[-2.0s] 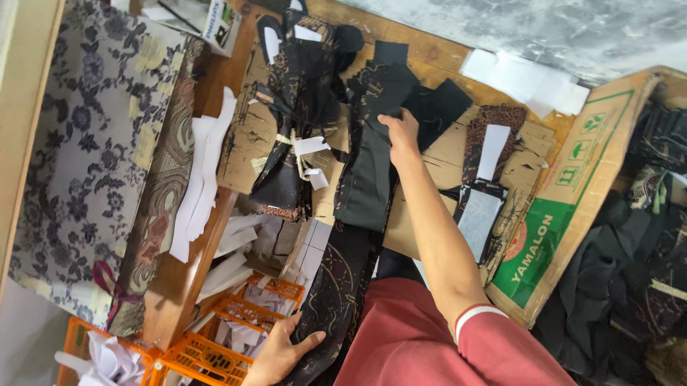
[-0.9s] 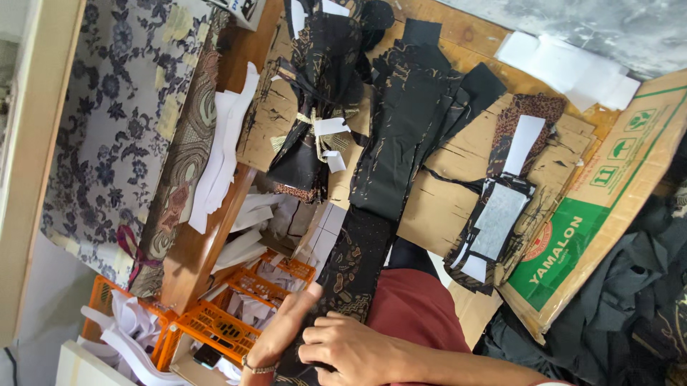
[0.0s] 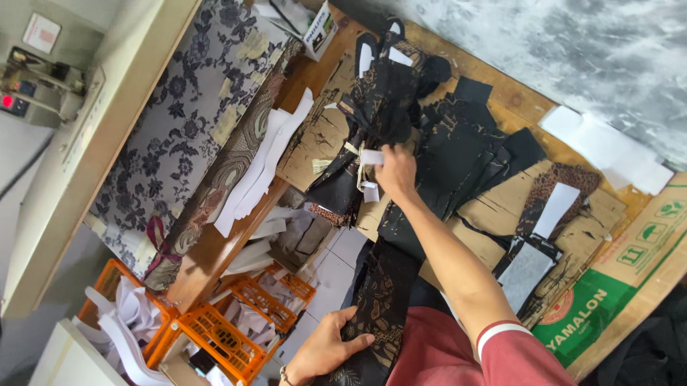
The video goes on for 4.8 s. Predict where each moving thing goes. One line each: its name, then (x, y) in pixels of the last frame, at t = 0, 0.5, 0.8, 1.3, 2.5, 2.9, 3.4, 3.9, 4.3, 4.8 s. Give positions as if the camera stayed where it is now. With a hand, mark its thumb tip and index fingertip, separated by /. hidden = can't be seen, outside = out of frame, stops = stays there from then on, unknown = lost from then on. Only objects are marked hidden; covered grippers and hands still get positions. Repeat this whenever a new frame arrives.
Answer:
small white paper label: (372, 158) (428, 164) (425, 156) (399, 169) (371, 162) stops
left hand: (373, 338)/(375, 324) (366, 318)/(367, 308) (363, 314)/(366, 303) (361, 316)/(362, 304) (355, 323)/(346, 287) (339, 308)/(345, 320) (355, 311)/(343, 325) (352, 331)/(334, 339) (354, 332)/(334, 336) (351, 330)/(347, 312)
right hand: (378, 163)/(383, 150) (420, 172)/(421, 159) (419, 168)/(420, 163) (400, 181)/(399, 172) (440, 185)/(437, 186) (349, 362)/(351, 351) (369, 288)/(369, 276) (455, 167)/(475, 169) (453, 169)/(462, 173) (413, 235)/(420, 237)

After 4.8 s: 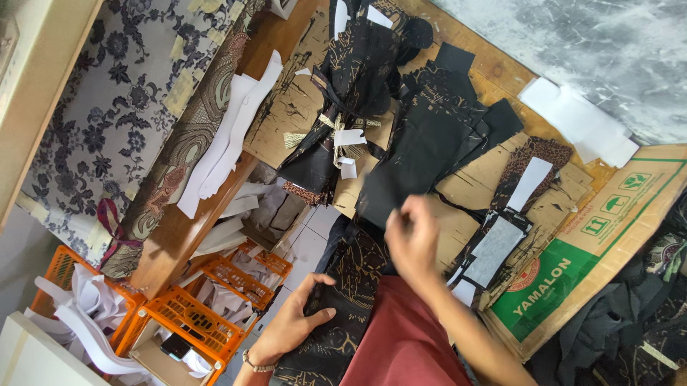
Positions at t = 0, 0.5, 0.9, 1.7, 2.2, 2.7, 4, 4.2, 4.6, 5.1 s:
left hand: (332, 314)/(327, 295) (337, 314)/(336, 314) (340, 315)/(318, 317) (336, 310)/(340, 306) (333, 305)/(335, 307) (345, 309)/(330, 307) (341, 305)/(326, 299) (341, 304)/(327, 296) (341, 305)/(327, 298) (338, 305)/(336, 284)
right hand: (394, 216)/(401, 217) (352, 323)/(346, 300) (428, 149)/(422, 130) (422, 192)/(419, 184) (320, 327)/(314, 312) (449, 134)/(460, 121) (456, 137)/(452, 129) (463, 139)/(459, 132) (466, 184)/(466, 176) (368, 315)/(369, 304)

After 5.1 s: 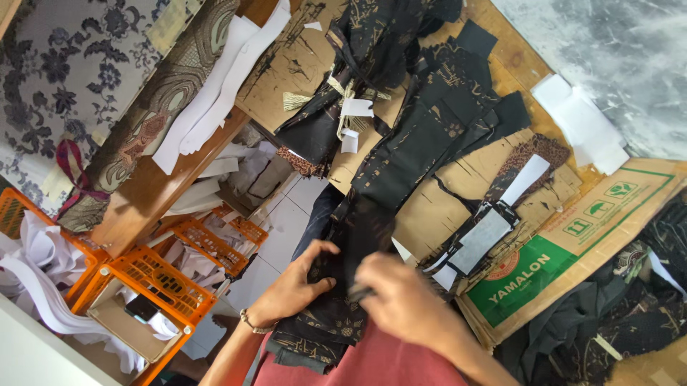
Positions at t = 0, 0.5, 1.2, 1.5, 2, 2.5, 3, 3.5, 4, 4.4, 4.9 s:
bundle of long black batik fabric strips: (363, 225) (359, 233) (361, 232) (367, 231) (400, 194) (648, 13) (638, 4) (433, 275) (497, 222) (483, 263) outside
left hand: (330, 284)/(329, 263) (340, 285)/(329, 279) (347, 289)/(348, 275) (349, 293)/(350, 282) (357, 258)/(362, 239) unknown
right hand: (364, 297)/(367, 287) (337, 287)/(342, 285) (377, 197)/(384, 170) (419, 159)/(433, 137) (560, 60)/(588, 31) (446, 154)/(452, 132) (444, 220)/(368, 177) (638, 260)/(581, 179) (521, 251)/(546, 214) (563, 239)/(543, 232) outside

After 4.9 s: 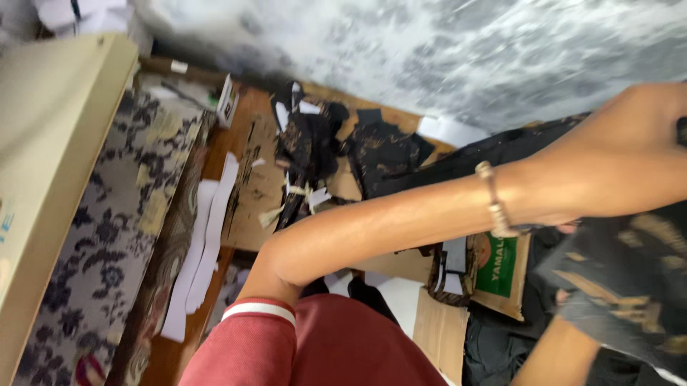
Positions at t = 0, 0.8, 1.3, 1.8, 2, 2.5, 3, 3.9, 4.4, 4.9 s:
bundle of long black batik fabric strips: (601, 247) (662, 278) (537, 299) (435, 239) (413, 224) (319, 217) (312, 233) (327, 311) (365, 267) (425, 232)
single black fabric strip: hidden hidden hidden hidden hidden hidden hidden (390, 211) (604, 42) outside
left hand: (573, 202)/(582, 177) outside (588, 302)/(630, 271) (335, 255)/(373, 225) (315, 229)/(375, 221) (235, 185)/(284, 164) (275, 254)/(286, 233) (312, 347)/(312, 323) (358, 249)/(362, 243) (408, 183)/(427, 203)
right hand: (571, 189)/(584, 181) (601, 207)/(672, 201) (620, 195)/(657, 185) (510, 196)/(542, 165) (458, 185)/(481, 150) (361, 208)/(354, 187) (323, 254)/(318, 224) (367, 203)/(374, 197) (671, 31)/(662, 51) outside

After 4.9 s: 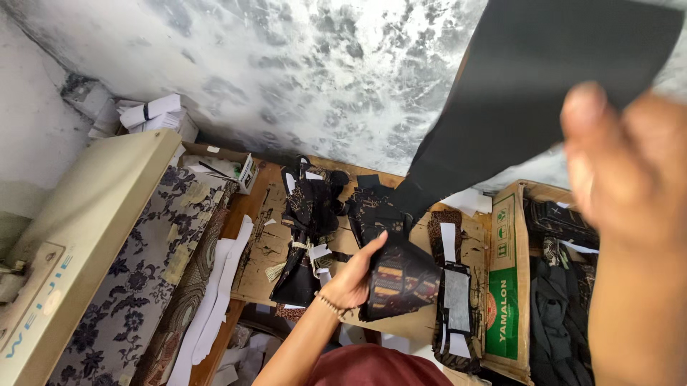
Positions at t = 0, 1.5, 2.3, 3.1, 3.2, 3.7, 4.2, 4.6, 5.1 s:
bundle of long black batik fabric strips: (403, 279) (443, 313) (472, 344) (471, 315) (470, 306) (462, 289) (468, 293) (477, 306) (390, 260)
left hand: (384, 234)/(404, 253) (442, 298)/(443, 299) (486, 319)/(462, 301) (472, 295)/(464, 290) (473, 282)/(465, 276) (459, 260)/(446, 251) (470, 269)/(448, 249) (488, 289)/(481, 273) (396, 281)/(393, 270)
right hand: (536, 155)/(538, 178) (425, 332)/(466, 291) (454, 367)/(459, 351) (470, 336)/(465, 322) (470, 337)/(464, 323) (465, 323)/(465, 312) (476, 325)/(475, 307) (488, 344)/(487, 321) (431, 314)/(469, 288)

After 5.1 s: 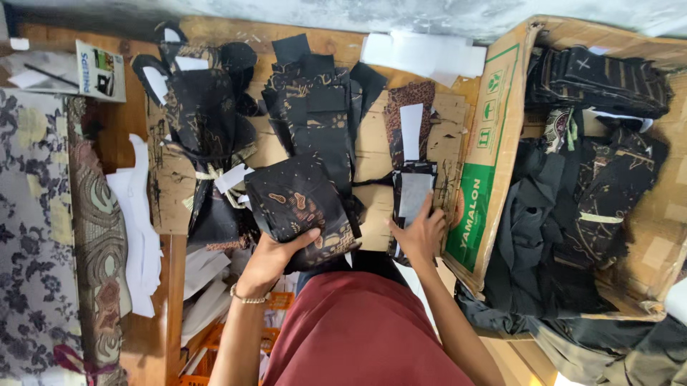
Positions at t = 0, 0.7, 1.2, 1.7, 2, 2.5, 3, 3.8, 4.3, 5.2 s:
bundle of long black batik fabric strips: (303, 209) (330, 230) (419, 241) (413, 221) (406, 211) (456, 201) (406, 212) (395, 214) stops
stack of batik pieces with white interfacing: (413, 177) (422, 182) (532, 192) (437, 206) (437, 200) (491, 196) (420, 175) (398, 173) (364, 178) (364, 178)
black batik fabric strip: hidden hidden hidden hidden hidden hidden hidden (326, 153) (330, 157) (280, 250)
left hand: (316, 233)/(314, 214) (338, 253)/(338, 237) (426, 255)/(435, 232) (419, 184)/(443, 194) (443, 214)/(454, 201) (478, 226)/(488, 188) (423, 179)/(419, 166) (343, 190)/(321, 173) (340, 217)/(317, 191) (294, 250)/(295, 244)
right hand: (388, 223)/(434, 192) (428, 216)/(436, 175) (551, 208)/(530, 200) (419, 246)/(445, 191) (427, 251)/(460, 205) (486, 285)/(494, 237) (416, 228)/(421, 216) (402, 199)/(410, 177) (335, 129)/(338, 111) (256, 319)/(257, 312)

